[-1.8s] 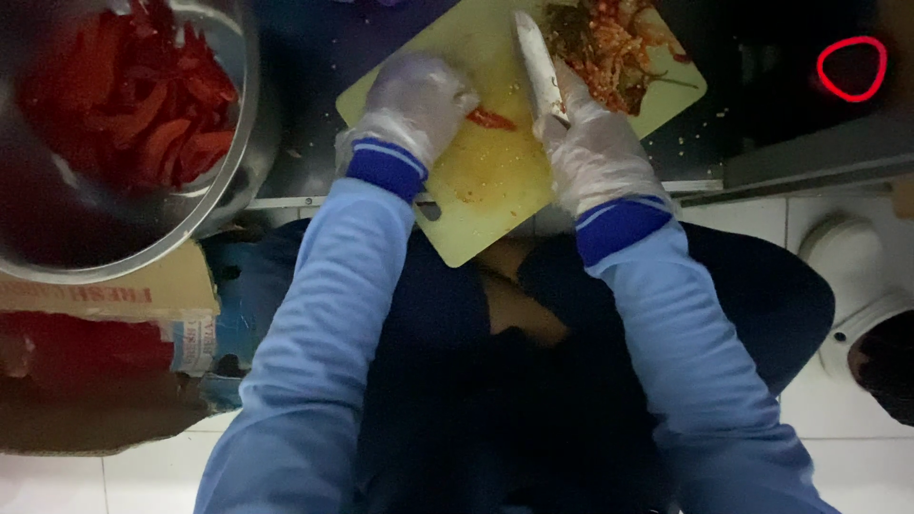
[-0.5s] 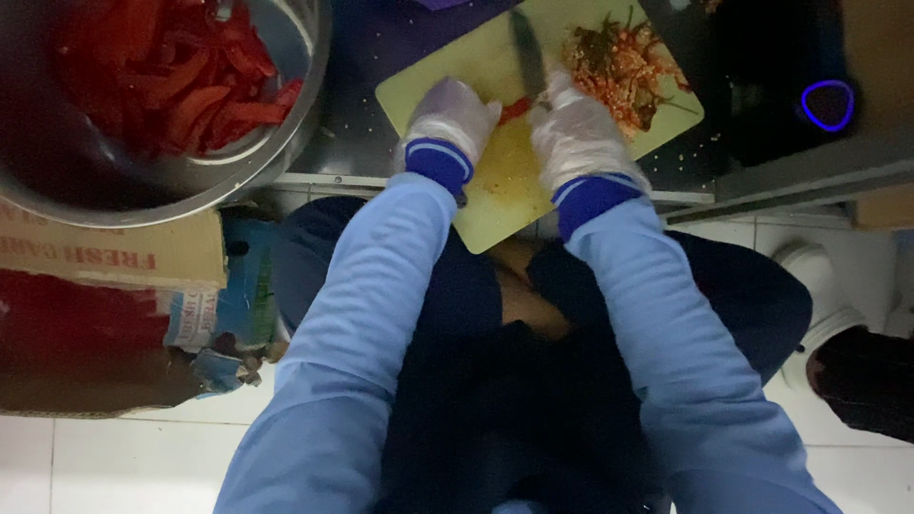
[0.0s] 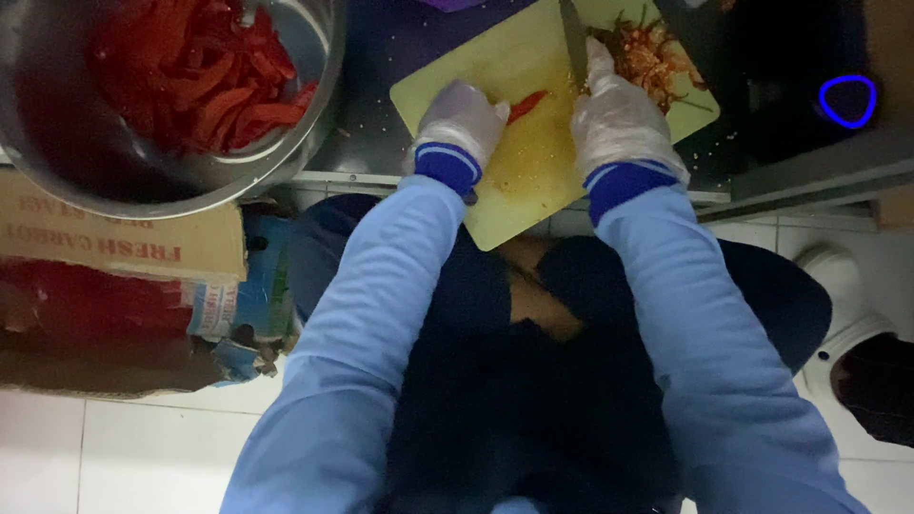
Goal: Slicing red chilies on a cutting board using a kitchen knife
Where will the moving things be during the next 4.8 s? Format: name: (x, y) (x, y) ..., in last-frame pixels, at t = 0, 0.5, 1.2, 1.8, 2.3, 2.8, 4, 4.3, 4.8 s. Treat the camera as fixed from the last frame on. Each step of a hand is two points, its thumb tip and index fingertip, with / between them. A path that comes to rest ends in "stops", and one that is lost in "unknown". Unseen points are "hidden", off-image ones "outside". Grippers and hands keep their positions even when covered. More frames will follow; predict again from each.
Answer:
kitchen knife: (576, 50) (589, 67) (573, 85) (567, 94) (566, 100) (586, 74) (524, 48) (583, 81) (577, 142)
red chili: hidden hidden hidden hidden hidden (525, 97) (511, 82) (519, 106) (527, 125)
left hand: (507, 103)/(475, 116) (478, 111)/(446, 135) outside outside outside (524, 97)/(521, 44) (492, 81)/(497, 94) (503, 115)/(508, 116) (520, 130)/(524, 127)
right hand: (566, 104)/(570, 46) (597, 109)/(607, 59) (578, 117)/(581, 90) (566, 146)/(556, 128) (576, 133)/(575, 100) (604, 136)/(607, 122) (545, 117)/(548, 125) (597, 158)/(602, 127) (594, 166)/(585, 165)

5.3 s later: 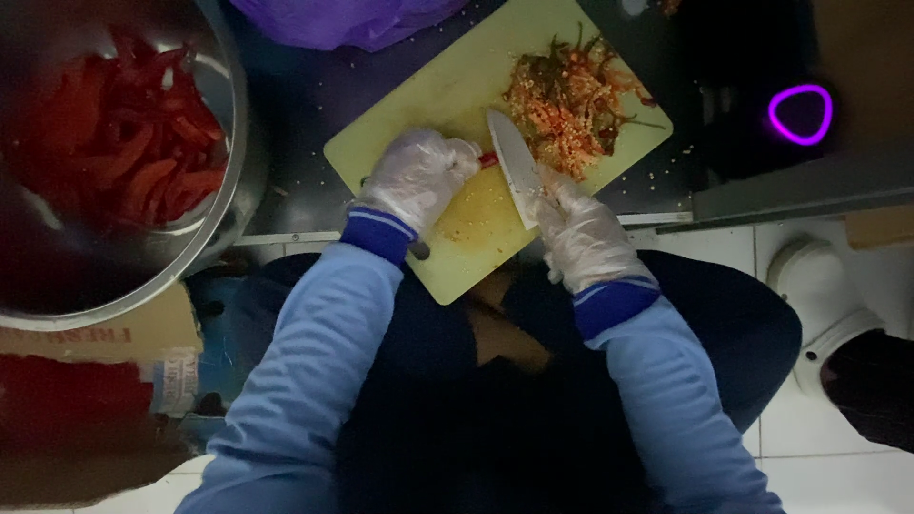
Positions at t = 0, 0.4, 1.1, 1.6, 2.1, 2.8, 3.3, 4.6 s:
kitchen knife: (518, 174) (511, 166) (493, 164) (480, 144) (479, 143) (463, 143) (470, 157) (465, 179)
left hand: (472, 161)/(470, 170) (472, 160)/(469, 168) (445, 182)/(438, 187) (457, 170)/(460, 167) (454, 171)/(448, 167) (456, 176)/(466, 171) (449, 199)/(444, 198) (447, 201)/(443, 197)
right hand: (530, 210)/(531, 200) (526, 211)/(525, 208) (512, 220)/(498, 192) (505, 195)/(505, 160) (496, 187)/(505, 151) (478, 191)/(496, 171) (503, 210)/(507, 181) (504, 219)/(499, 191)

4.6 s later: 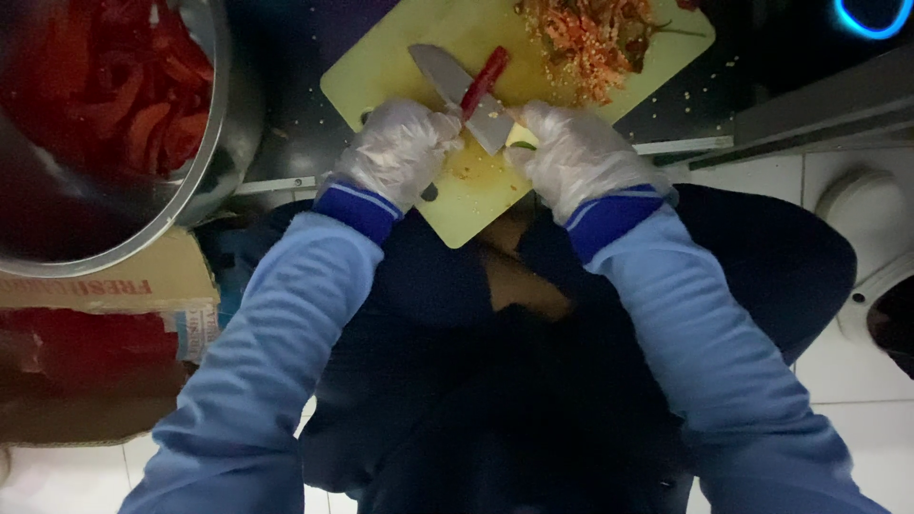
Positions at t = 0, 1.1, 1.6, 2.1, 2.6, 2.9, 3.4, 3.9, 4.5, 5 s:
kitchen knife: (471, 106) (488, 141) (471, 172) (524, 136) (479, 73) (471, 56) (490, 33) (503, 36) outside (504, 44)
red chili: (483, 83) hidden hidden (426, 30) (399, 16) stops
red chili half: hidden hidden hidden (500, 105) (486, 85) (472, 89) (486, 99) (495, 91) (488, 103) (484, 79)
left hand: (455, 135)/(451, 132) (535, 118)/(511, 85) (530, 100)/(512, 71) outside (476, 103)/(471, 108) (478, 107)/(460, 112) (485, 111)/(466, 112) (484, 107)/(475, 114) (478, 71)/(467, 78) (461, 88)/(455, 89)
right hand: (515, 149)/(510, 119) (495, 169)/(507, 141) (482, 200)/(487, 181) (546, 184)/(559, 168) (503, 138)/(513, 137) (504, 99)/(511, 112) (513, 82)/(529, 98) (535, 78)/(554, 89) (572, 51)/(590, 72) (536, 105)/(539, 109)

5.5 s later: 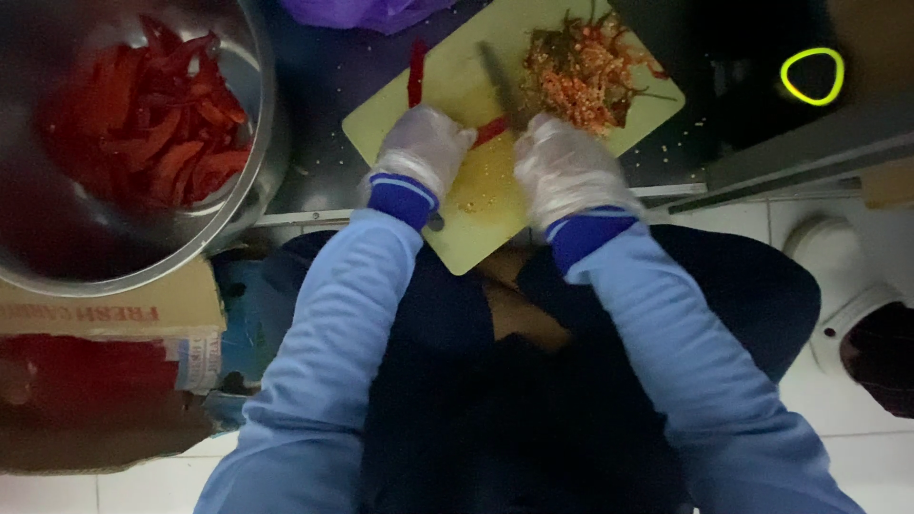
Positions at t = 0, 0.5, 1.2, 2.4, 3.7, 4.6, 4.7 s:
kitchen knife: (504, 94) (541, 83) (565, 91) (463, 121) (471, 98) (561, 85) (555, 86)
red chili: (417, 74) (417, 74) (410, 65) (463, 144) (470, 136) (496, 137) (484, 116)
red chili half: (486, 133) (468, 108) hidden hidden hidden hidden hidden
left hand: (471, 130)/(459, 143) (422, 124)/(416, 138) (411, 82)/(388, 71) (457, 140)/(442, 146) (458, 135)/(436, 148) (481, 128)/(457, 133) (474, 128)/(454, 135)
right hand: (529, 159)/(522, 164) (567, 158)/(568, 153) (567, 136)/(586, 143) (481, 162)/(479, 126) (502, 138)/(489, 102) (565, 130)/(572, 87) (554, 132)/(565, 88)

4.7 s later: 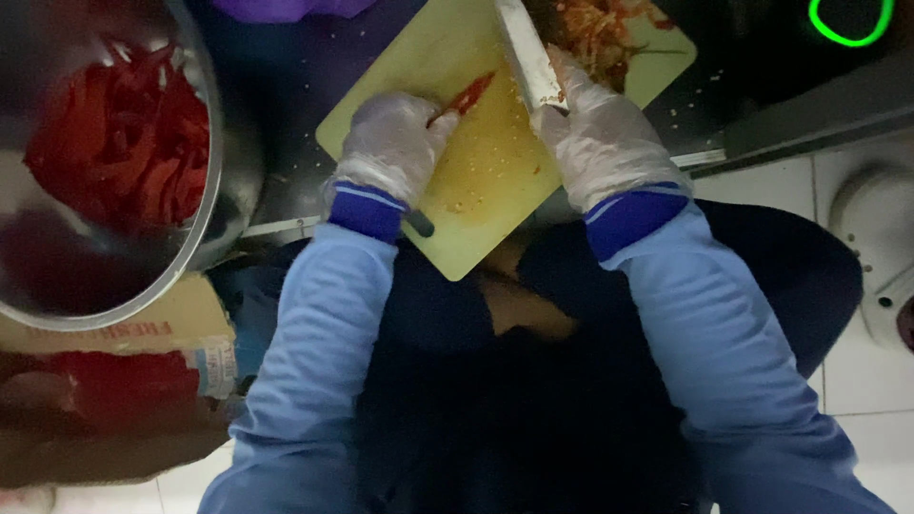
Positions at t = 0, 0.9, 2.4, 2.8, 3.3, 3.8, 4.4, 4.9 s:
kitchen knife: (534, 60) (477, 85) (494, 115) (493, 100) (496, 108) (491, 102) (478, 124) (458, 128)
red chili with green stem: hidden hidden hidden outside (329, 83) (404, 117) (431, 160) (462, 149)
left hand: (453, 115)/(435, 124) (432, 139)/(436, 132) outside outside (354, 52)/(369, 73) (434, 103)/(420, 98) (420, 154)/(420, 133) (468, 157)/(458, 134)
right hand: (536, 115)/(548, 59) (505, 132)/(493, 88) (517, 151)/(502, 110) (526, 149)/(503, 128) (511, 155)/(508, 147) (521, 162)/(516, 115) (498, 166)/(504, 183) (480, 187)/(500, 189)

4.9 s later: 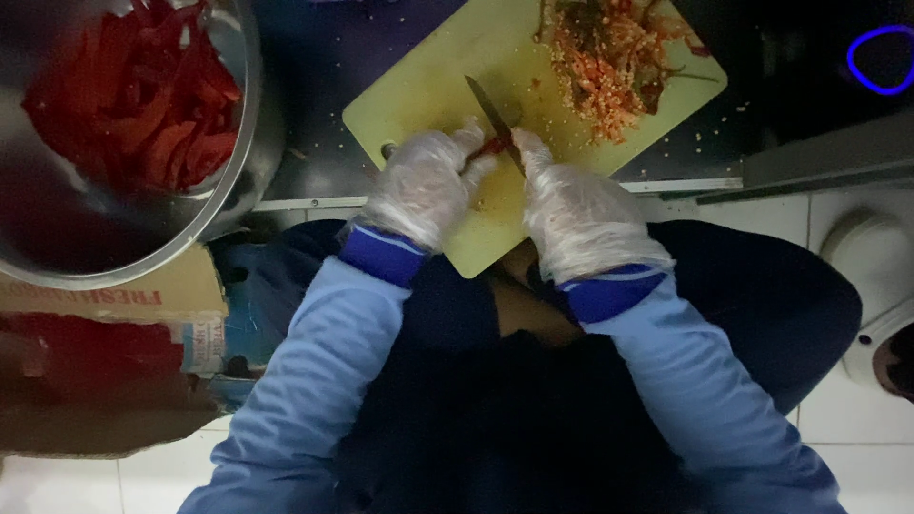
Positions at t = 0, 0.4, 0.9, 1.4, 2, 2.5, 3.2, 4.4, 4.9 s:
kitchen knife: (498, 126) (476, 101) (494, 130) (543, 71) (522, 133) (508, 140) (499, 127) (500, 108) (477, 115)
red chili with green stem: (486, 148) (484, 141) (488, 133) (474, 134) (482, 125) (484, 123) (473, 140) (493, 138) (493, 136)
left hand: (491, 156)/(482, 133) (487, 152)/(478, 141) (485, 135)/(475, 131) (471, 138)/(470, 129) (469, 127)/(470, 132) (456, 140)/(459, 144) (454, 161)/(456, 142) (464, 159)/(459, 154) (467, 162)/(467, 144)
right hand: (515, 186)/(529, 191) (495, 180)/(503, 164) (526, 202)/(520, 151) (581, 135)/(586, 97) (534, 185)/(540, 160) (526, 126)/(520, 132) (529, 176)/(534, 140) (512, 159)/(525, 137) (491, 181)/(506, 154)

